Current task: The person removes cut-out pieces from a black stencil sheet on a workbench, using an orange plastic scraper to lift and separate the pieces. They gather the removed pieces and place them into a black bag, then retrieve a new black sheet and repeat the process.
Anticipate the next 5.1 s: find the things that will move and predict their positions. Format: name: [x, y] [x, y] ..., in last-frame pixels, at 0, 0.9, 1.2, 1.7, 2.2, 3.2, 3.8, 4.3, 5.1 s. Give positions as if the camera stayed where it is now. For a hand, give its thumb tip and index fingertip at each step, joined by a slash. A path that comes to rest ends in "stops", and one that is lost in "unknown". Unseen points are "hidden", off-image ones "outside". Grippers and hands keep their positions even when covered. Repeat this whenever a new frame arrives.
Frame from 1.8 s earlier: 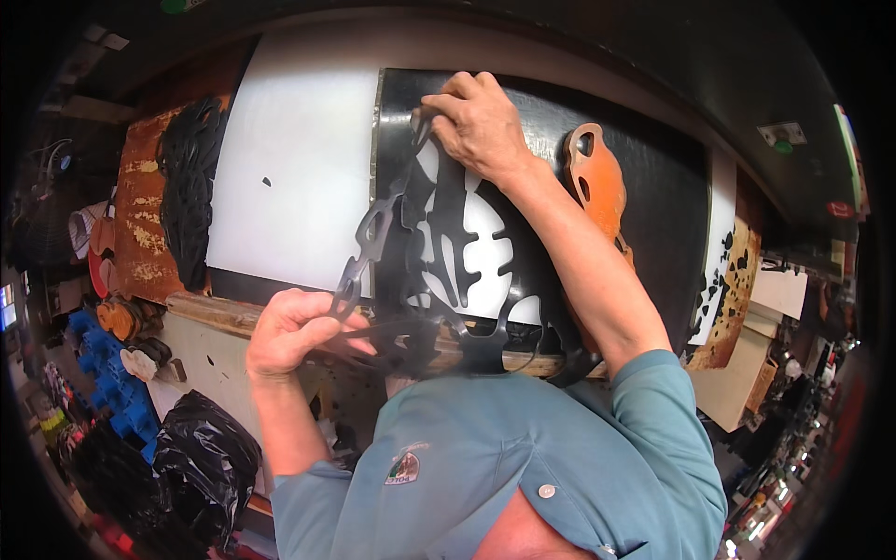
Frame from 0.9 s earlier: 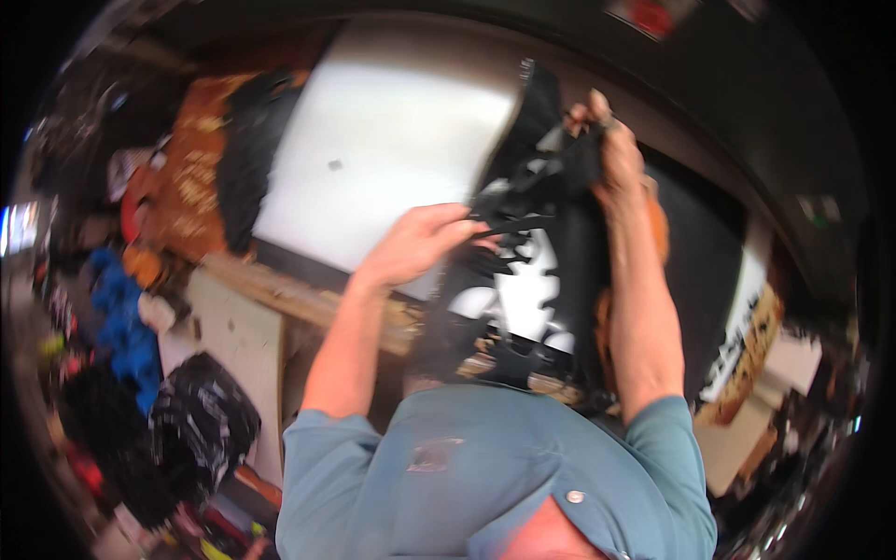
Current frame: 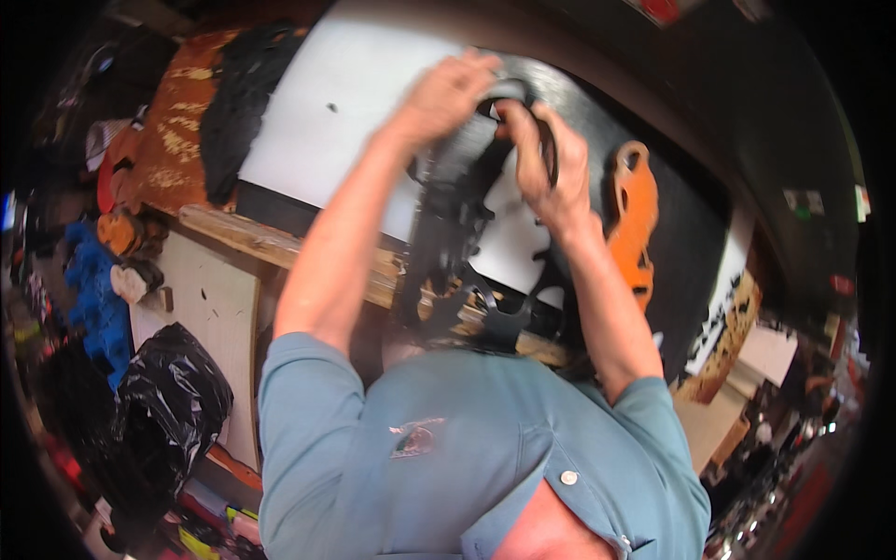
orange cutting die: [633, 224] [633, 224] [633, 224] [633, 224] [629, 229] [618, 242] [625, 240] [631, 215] [595, 167]
large black sheet with cut-outs: [560, 259] [571, 230] [571, 230] [571, 230] [571, 230] [571, 230] [572, 237] [561, 220] [536, 233]
black perforated cut piece: [497, 147] [529, 207] [517, 204] [467, 179] [373, 79] hidden hidden hidden hidden
left hand: [490, 79]/[494, 62] [548, 265]/[518, 232] [551, 268]/[543, 220] [427, 214]/[439, 203] [322, 56]/[341, 42] [438, 154]/[432, 121] [524, 181]/[534, 139] stops
right hand: [511, 126]/[503, 112] [584, 96]/[581, 105] [581, 95]/[578, 100] [586, 131]/[607, 95] [587, 255]/[637, 217] [605, 292]/[632, 267] [571, 300]/[631, 252] [583, 267]/[625, 223] [559, 240]/[595, 185]

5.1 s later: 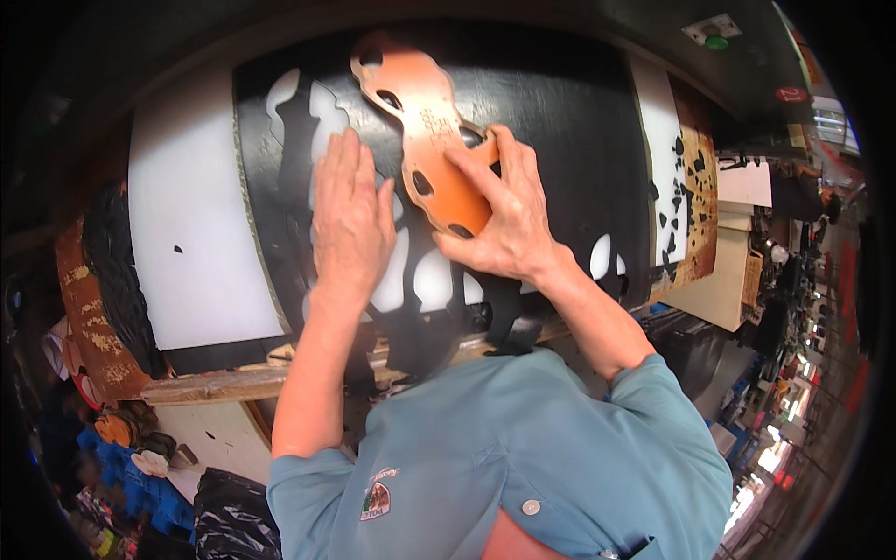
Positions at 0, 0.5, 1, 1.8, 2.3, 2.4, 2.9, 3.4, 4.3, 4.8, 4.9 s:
orange cutting die: [431, 140] [433, 153] [449, 190] [449, 190] [449, 190] [449, 190] [449, 190] [449, 190] [426, 153] [533, 148] [533, 150]
large black sheet with cut-outs: [427, 231] [464, 218] [464, 218] [517, 264] [500, 259] [503, 257] [484, 270] [535, 224] [548, 247] stops
white cutting board: [193, 231] [193, 231] [193, 231] [255, 327] [224, 348] [220, 355] [199, 328] [193, 269] [198, 241] stops
left hand: [383, 184]/[365, 146] [373, 176]/[363, 140] [425, 339]/[430, 325] [429, 309]/[423, 320] [440, 306]/[429, 310] [438, 303]/[427, 307] [434, 310]/[429, 317] [441, 328]/[443, 337] [357, 144]/[342, 112] [510, 218]/[456, 157] [558, 243]/[509, 175]
right hand: [450, 230]/[452, 152] [462, 223]/[472, 134] [508, 277]/[517, 262] [681, 259]/[670, 256] [587, 253]/[594, 262] [590, 251]/[597, 260] [534, 278]/[544, 223] [671, 172]/[685, 152] [435, 237]/[444, 145] [545, 177]/[504, 114] [540, 172]/[500, 117]

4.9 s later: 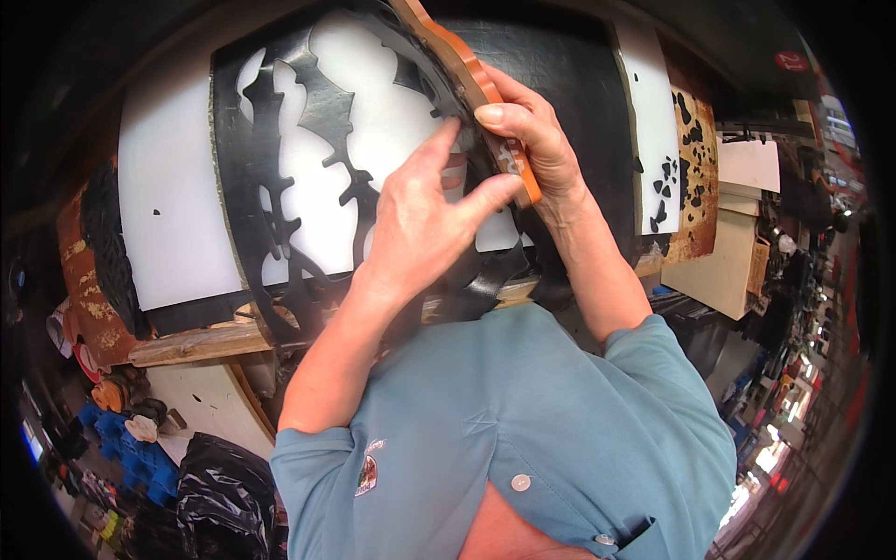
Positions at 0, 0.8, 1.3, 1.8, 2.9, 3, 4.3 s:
orange cutting die: [469, 87] [513, 111] [551, 129] [481, 102] [472, 113] stops
large black sheet with cut-outs: [455, 273] [455, 273] [455, 273] [455, 273] [484, 195] [484, 200] [486, 291]
white cutting board: [172, 203] [172, 203] [172, 203] [172, 203] [171, 244] [175, 254] [206, 349]
black perforated cut piece: [441, 98] [408, 146] [352, 142] stops
left hand: [511, 188]/[463, 124] [387, 192]/[389, 180] [376, 191]/[356, 145] [411, 132]/[389, 88] [436, 275]/[427, 292] [435, 273]/[426, 290] [428, 252]/[417, 260]
right hand: [484, 112]/[456, 68] [530, 133]/[497, 82] [540, 184]/[562, 107] [476, 156]/[500, 81] [563, 160]/[581, 130] [606, 154]/[616, 137] [611, 221]/[614, 222]

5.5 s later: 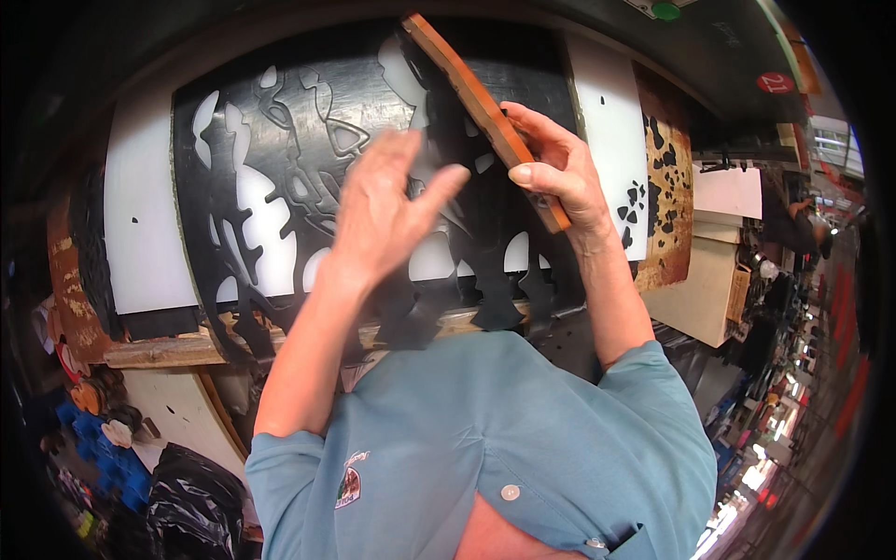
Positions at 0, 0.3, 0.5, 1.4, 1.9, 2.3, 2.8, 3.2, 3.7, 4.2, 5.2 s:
orange cutting die: [486, 119] [492, 119] [513, 123] [520, 131] [521, 136] [535, 160] [541, 166] [541, 166] [541, 166] [509, 134] [526, 172]
large black sheet with cut-outs: [392, 119] [392, 119] [392, 119] [392, 119] [392, 119] [392, 119] [430, 243] [413, 235] [396, 230] [364, 206] [383, 228]
white cutting board: [143, 217] [143, 217] [143, 217] [143, 217] [143, 217] [143, 217] [154, 257] [157, 293] [160, 286] [153, 249] [146, 294]
black perforated cut piece: [451, 126] [448, 147] [452, 151] [442, 176] stops
left hand: [453, 183]/[410, 130] [440, 169]/[422, 149] [423, 178]/[416, 158] [465, 124]/[460, 97] [464, 221]/[462, 216] [417, 301]/[422, 291] [410, 285]/[415, 278] [427, 279]/[429, 274] [424, 295]/[424, 291] [436, 164]/[446, 138] [424, 294]/[418, 291]
right hand: [514, 171]/[503, 109] [520, 164]/[501, 111] [551, 180]/[527, 120] [516, 213]/[535, 147] [515, 207]/[529, 146] [520, 225]/[570, 172] [557, 253]/[572, 267] [565, 212]/[587, 212] [558, 228]/[588, 214] [497, 188]/[520, 116] [600, 181]/[604, 175]

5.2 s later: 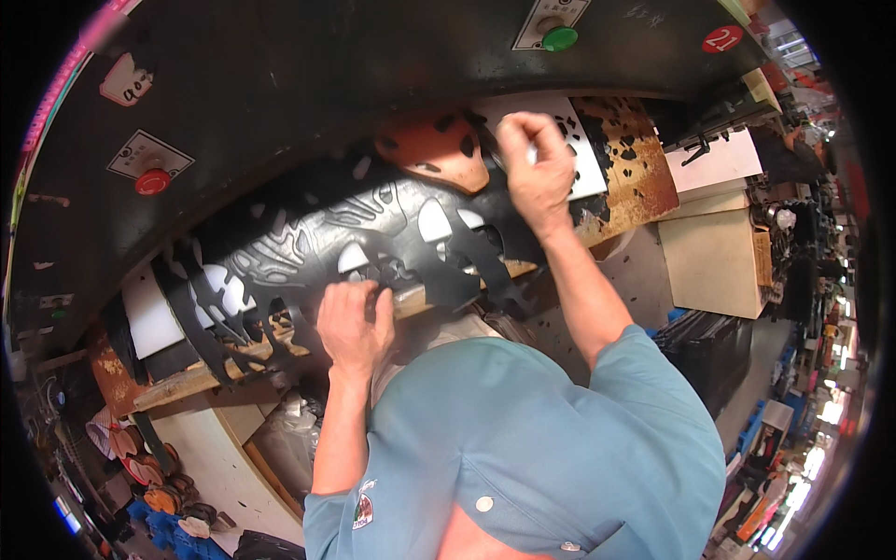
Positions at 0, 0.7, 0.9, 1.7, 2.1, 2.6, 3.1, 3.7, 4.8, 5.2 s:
orange cutting die: [431, 148] [431, 148] [431, 148] [431, 148] [409, 118] [449, 87] [631, 47] [532, 97] [509, 113] [509, 113]
large black sheet with cut-outs: [343, 245] [405, 252] [401, 249] [343, 229] [364, 239] [364, 239] [364, 239] [364, 239] [364, 239] [309, 201]
white cutting board: [148, 311] [173, 377] [172, 380] [143, 305] [144, 265] stops
black perforated cut piece: [276, 252] [276, 252] [276, 252] [276, 252] [276, 252] [276, 252] [276, 252] [276, 252] [296, 248] [303, 252]
black perforated cut piece: hidden hidden hidden hidden hidden [452, 110] [435, 139] stops
left hand: [385, 292]/[374, 287] [390, 265]/[377, 280] [384, 262]/[375, 275] [390, 291]/[382, 297] [354, 151]/[346, 130] [368, 138]/[350, 112] [364, 138]/[346, 113] [304, 160]/[292, 144] [258, 323]/[281, 298] [267, 311]/[286, 298]
right hand: [499, 126]/[506, 122] [531, 204]/[538, 204] [533, 205]/[538, 204] [515, 204]/[531, 183] [451, 199]/[446, 118] [507, 135]/[478, 96] [704, 108]/[621, 52] [539, 148]/[560, 106] [343, 297]/[308, 256] [315, 253]/[315, 240]

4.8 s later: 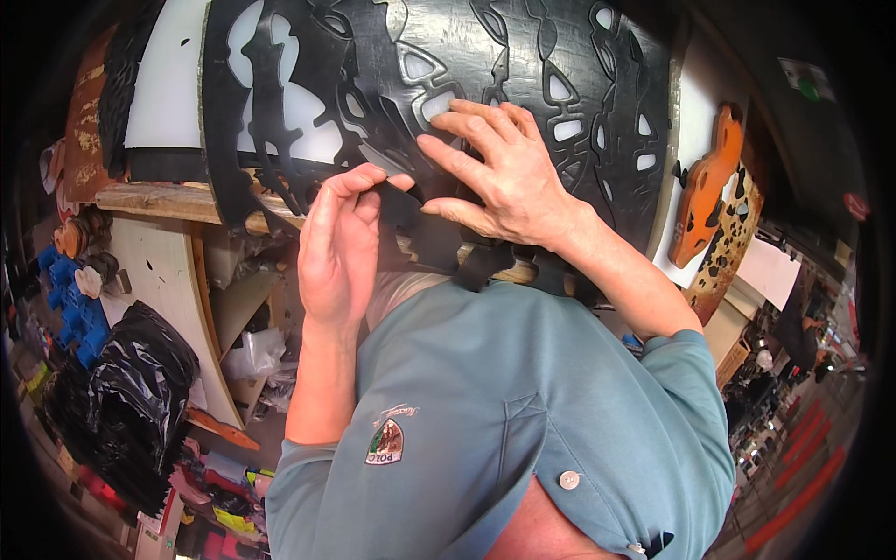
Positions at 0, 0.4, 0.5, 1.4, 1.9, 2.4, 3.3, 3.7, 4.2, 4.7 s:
large black sheet with cut-outs: [469, 84] [467, 78] [471, 148] [467, 148] [445, 129] [453, 130] [460, 129] [482, 104] stops
black perforated cut piece: [399, 105] [403, 114] [428, 88] [512, 71] [659, 45] [583, 113] [558, 121] [565, 109] [553, 117] [571, 107]
black perforated cut piece: [557, 105] [557, 105] [557, 105] [557, 105] [557, 105] [557, 105] [511, 139] [546, 112] [533, 109] [561, 112]
left hand: [317, 194]/[366, 176] [343, 190]/[373, 182] [333, 185]/[354, 177] [212, 153]/[240, 151] [190, 173]/[215, 169] [282, 179]/[270, 158] [474, 166]/[484, 167] [495, 183]/[495, 148] [570, 160]/[545, 168] [517, 140]/[526, 116]
right hand: [434, 207]/[427, 143] [443, 150]/[449, 131] [472, 114]/[469, 116] [615, 47]/[578, 43] [763, 89]/[750, 74] [581, 167]/[584, 148] [546, 214]/[548, 195] [622, 158]/[594, 156] [599, 160]/[571, 164] [661, 134]/[620, 127]

